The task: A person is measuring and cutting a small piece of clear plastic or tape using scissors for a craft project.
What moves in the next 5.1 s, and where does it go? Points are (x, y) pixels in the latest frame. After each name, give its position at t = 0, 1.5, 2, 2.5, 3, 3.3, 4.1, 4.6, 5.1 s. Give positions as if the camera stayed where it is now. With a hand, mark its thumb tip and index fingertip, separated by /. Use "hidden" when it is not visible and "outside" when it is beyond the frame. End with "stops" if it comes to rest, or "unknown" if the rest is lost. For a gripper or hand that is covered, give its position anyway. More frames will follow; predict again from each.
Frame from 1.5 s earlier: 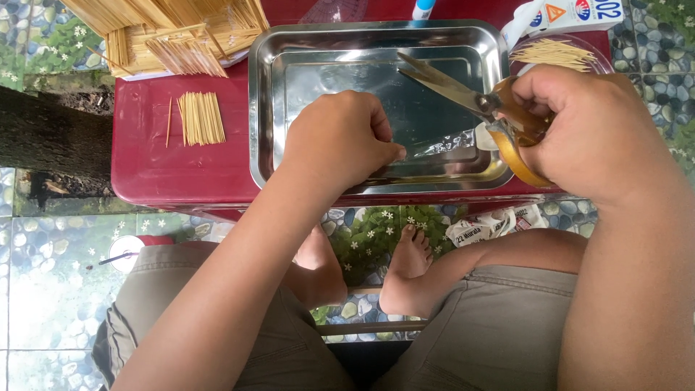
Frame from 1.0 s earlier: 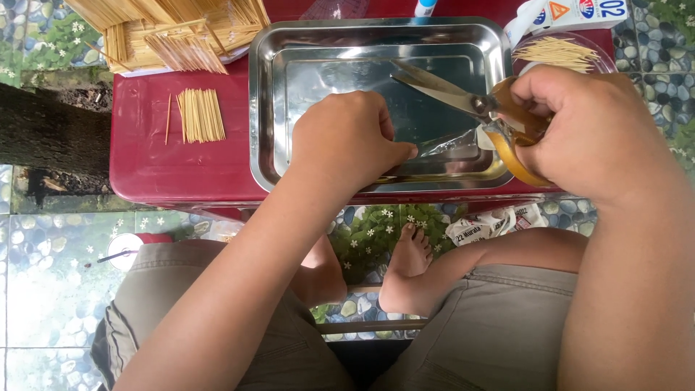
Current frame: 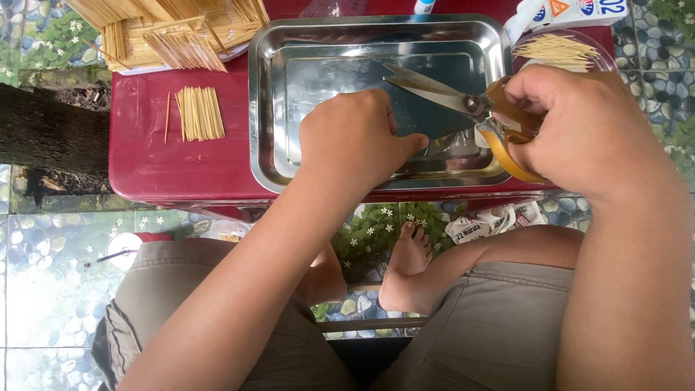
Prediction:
yellow-handled scissors: (477, 106) (435, 95) (445, 48) (397, 65) (387, 64) (386, 63) stops
roll of clear tape: (483, 136) (421, 124) (404, 125) (390, 137) (388, 136) (385, 138) stops
left hand: (417, 142)/(378, 141) (413, 142)/(415, 115) (386, 144)/(398, 118) (372, 154)/(372, 138) (370, 153)/(369, 138) (363, 155)/(363, 140) (360, 162)/(360, 139) (367, 161)/(364, 141) (382, 152)/(380, 134)
right hand: (518, 146)/(509, 104) (445, 140)/(457, 99) (439, 106)/(463, 88) (437, 89)/(444, 49) (417, 82)/(430, 49) (416, 81)/(428, 48) (433, 136)/(450, 139) (435, 145)/(442, 161) (435, 148)/(443, 159)

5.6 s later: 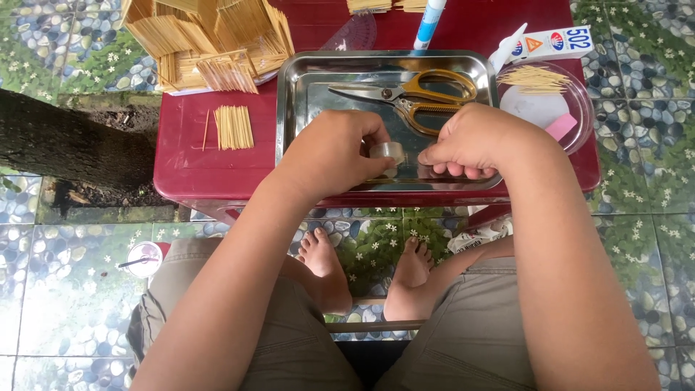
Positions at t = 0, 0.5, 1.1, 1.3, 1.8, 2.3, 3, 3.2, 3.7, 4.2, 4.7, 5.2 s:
roll of clear tape: (387, 153) (368, 155) (340, 152) (328, 153) (317, 155) (317, 153) (318, 153) (318, 154) (318, 151) (321, 146) (323, 147) (324, 154)
clear plastic protractor: (353, 34) (353, 34) (353, 34) (353, 34) (353, 34) (353, 34) (353, 34) (353, 34) (353, 34) (353, 34) (338, 7) (402, 86)
left hand: (383, 165)/(380, 153) (361, 167)/(351, 156) (338, 162)/(326, 149) (325, 163)/(316, 145) (315, 165)/(304, 155) (314, 165)/(302, 153) (317, 164)/(304, 153) (313, 166)/(305, 157) (319, 164)/(304, 152) (316, 159)/(310, 146) (313, 164)/(313, 146) (316, 168)/(315, 155)
right hand: (436, 161)/(443, 173) (434, 160)/(441, 172) (433, 161)/(443, 172) (434, 161)/(443, 171) (434, 161)/(444, 171) (434, 161)/(443, 171) (434, 159)/(443, 173) (435, 155)/(448, 175) (434, 156)/(441, 171) (391, 22)/(399, 36) (354, 6)/(370, 6) (421, 73)/(409, 49)

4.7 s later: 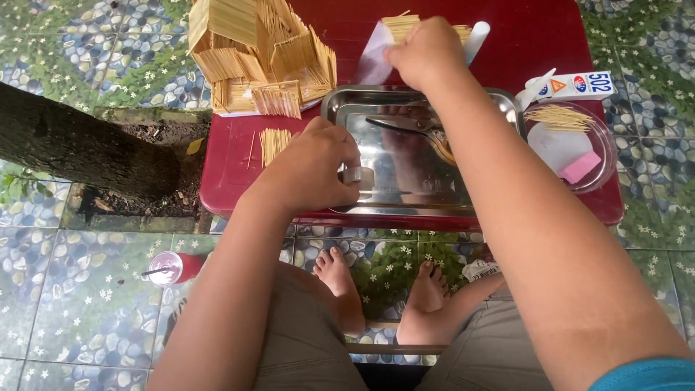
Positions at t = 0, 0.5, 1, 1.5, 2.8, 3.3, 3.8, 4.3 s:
clear plastic protractor: (376, 54) (437, 128) (416, 162) (415, 171) stops
right hand: (389, 54)/(402, 53) (453, 118)/(442, 96) (416, 153)/(409, 145) (415, 166)/(407, 152) stops

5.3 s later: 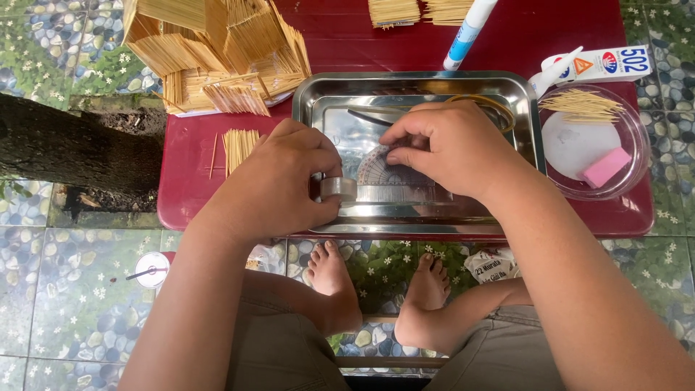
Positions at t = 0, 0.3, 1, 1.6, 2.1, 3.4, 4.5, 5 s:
roll of clear tape: (339, 189) (339, 188) (337, 188) (335, 186) (336, 182) (335, 182) (305, 169) (272, 158)
clear plastic protractor: (395, 169) (395, 169) (394, 169) (387, 48) (377, 43) stops
left hand: (329, 202)/(331, 183) (328, 202)/(330, 183) (327, 203)/(330, 184) (331, 198)/(329, 179) (323, 196)/(325, 181) (335, 192)/(326, 174) (303, 187)/(300, 166) (275, 176)/(271, 166)
right hand: (395, 160)/(386, 145) (396, 161)/(387, 145) (394, 160)/(386, 145) (407, 49)/(403, 40) (377, 126)/(361, 121) (363, 174)/(372, 183) (353, 170)/(367, 179) (353, 172)/(371, 184)

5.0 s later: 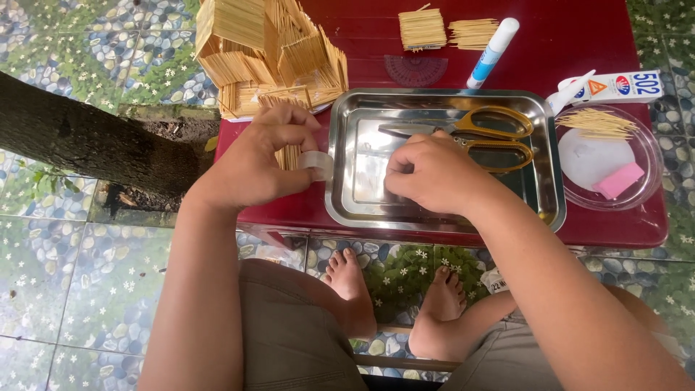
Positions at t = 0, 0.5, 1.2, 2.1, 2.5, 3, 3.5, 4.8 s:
roll of clear tape: (317, 164) (324, 172) (327, 162) (337, 174) (342, 169) (337, 165) (340, 156) (352, 180)
left hand: (319, 180)/(316, 171) (327, 187)/(317, 174) (320, 179)/(322, 163) (334, 194)/(331, 174) (332, 190)/(332, 175) (331, 184)/(333, 170) (330, 177)/(337, 146) (338, 194)/(359, 165)
right hand: (385, 182)/(400, 193) (409, 166)/(408, 175) (417, 172)/(410, 188) (418, 172)/(413, 186) (414, 168)/(413, 178) (413, 169)/(414, 179) (413, 169)/(414, 178) (408, 172)/(410, 184)

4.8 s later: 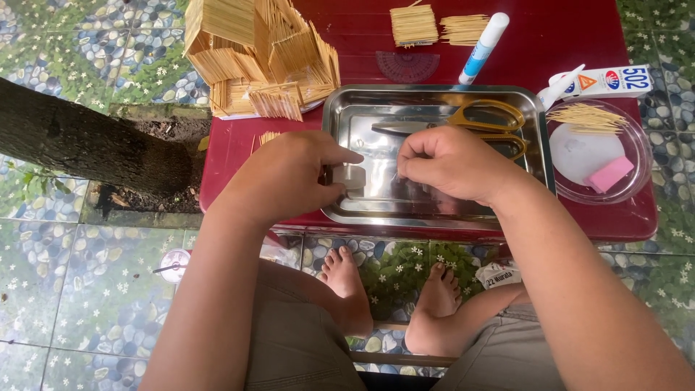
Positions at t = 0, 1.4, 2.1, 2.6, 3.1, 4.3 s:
yellow-handled scissors: (437, 127) (579, 55) (340, 187) (331, 178) (319, 173) (319, 168)
roll of clear tape: (347, 177) (381, 178) stops
left hand: (333, 192)/(354, 162) (570, 48)/(589, 19) (368, 185)/(359, 170) (334, 179)/(333, 169) (320, 175)/(320, 167) (314, 171)/(320, 169)
right hand: (403, 170)/(405, 181) (419, 170)/(421, 181) (402, 166)/(402, 178) (402, 178)/(404, 189) (404, 179)/(406, 190) (410, 174)/(410, 187)

